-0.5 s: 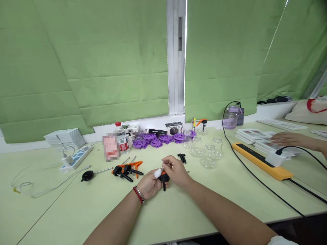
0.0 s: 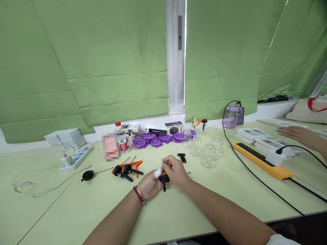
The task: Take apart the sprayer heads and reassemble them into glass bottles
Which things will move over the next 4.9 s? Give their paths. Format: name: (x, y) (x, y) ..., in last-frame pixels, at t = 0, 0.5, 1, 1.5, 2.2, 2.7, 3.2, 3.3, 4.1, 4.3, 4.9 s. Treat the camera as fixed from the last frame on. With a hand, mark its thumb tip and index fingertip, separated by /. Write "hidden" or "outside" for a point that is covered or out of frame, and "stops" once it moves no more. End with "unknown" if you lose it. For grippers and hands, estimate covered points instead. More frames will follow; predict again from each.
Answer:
black sprayer head with orange trigger: (164, 178) (161, 176) (159, 175) (156, 172) (153, 169) (152, 170) (151, 169) stops
black plastic nozzle tube: (184, 158) (184, 158) (184, 158) (184, 158) (184, 156) (184, 155) (185, 154) (184, 151) (168, 170) (167, 171) (164, 171)
left hand: (162, 168)/(167, 174) (160, 167)/(164, 169) (157, 166)/(163, 167) (166, 184)/(168, 173) (159, 169)/(157, 168) (159, 170)/(156, 169) (157, 167)/(154, 166) (156, 166)/(154, 165) (156, 165)/(155, 162) (157, 167)/(156, 162) (159, 173)/(155, 161)
right hand: (163, 165)/(162, 164) (163, 170)/(159, 171) (163, 176)/(156, 172) (158, 185)/(153, 181) (181, 156)/(179, 155) (185, 156)/(186, 158) (188, 158)/(186, 158) (185, 156)/(184, 156) (168, 168)/(167, 173) (167, 169)/(167, 174) (164, 169)/(165, 172)

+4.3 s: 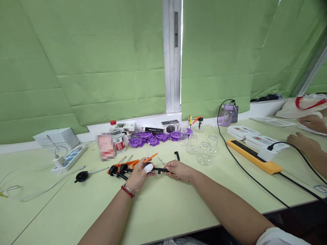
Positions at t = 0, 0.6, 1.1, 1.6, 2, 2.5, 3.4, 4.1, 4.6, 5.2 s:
black sprayer head with orange trigger: (148, 165) (148, 166) (147, 166) (146, 165) (148, 159) (150, 157) (154, 159) stops
black plastic nozzle tube: (163, 170) (161, 170) (160, 170) (157, 172) (159, 173) (161, 172) (164, 175) stops
left hand: (154, 165)/(152, 161) (156, 171)/(152, 160) (154, 171)/(150, 159) (154, 171)/(148, 157) (156, 166)/(147, 154) (164, 179)/(149, 150) (166, 181)/(152, 151) (166, 184)/(154, 153) stops
right hand: (164, 167)/(164, 173) (161, 168)/(162, 171) (160, 169)/(160, 172) (157, 172)/(153, 171) (158, 169)/(154, 168) (161, 166)/(155, 169) (161, 167)/(160, 176) (160, 167)/(158, 177) (158, 170)/(158, 177) (159, 166)/(157, 176)

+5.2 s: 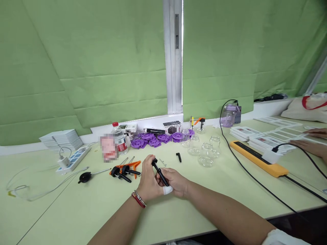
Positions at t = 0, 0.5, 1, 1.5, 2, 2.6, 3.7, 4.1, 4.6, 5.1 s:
black sprayer head with orange trigger: (154, 162) (155, 162) (152, 160) (150, 162) (153, 175) (154, 174) (156, 166) (157, 166) (158, 165) (159, 167)
left hand: (168, 185)/(156, 157) (168, 185)/(157, 156) (169, 182)/(159, 160) (154, 168)/(158, 158) (160, 175)/(160, 178) (158, 172)/(160, 175) (161, 172)/(156, 161) (165, 181)/(157, 160) (165, 182)/(157, 158) (170, 186)/(160, 159)
right hand: (160, 168)/(158, 177) (160, 168)/(159, 177) (160, 168)/(158, 175) (162, 167)/(161, 173) (164, 175)/(162, 174) (164, 174)/(165, 174) (161, 168)/(163, 175) (158, 170)/(160, 174) (156, 173)/(159, 174) (157, 170)/(160, 171)

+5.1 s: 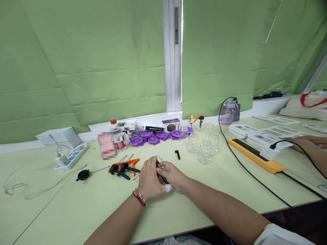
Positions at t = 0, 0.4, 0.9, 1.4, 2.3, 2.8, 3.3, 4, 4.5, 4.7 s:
black sprayer head with orange trigger: (158, 165) (153, 166) (152, 176) stops
black plastic nozzle tube: (165, 180) (158, 173) (150, 169) (151, 170) stops
left hand: (168, 183)/(159, 157) (162, 177)/(157, 160) (150, 161)/(158, 172) (152, 165)/(158, 174) (152, 164)/(157, 171) stops
right hand: (155, 168)/(158, 168) (167, 156)/(166, 159) (168, 163)/(167, 166) (169, 164)/(168, 164) (152, 172)/(153, 170) stops

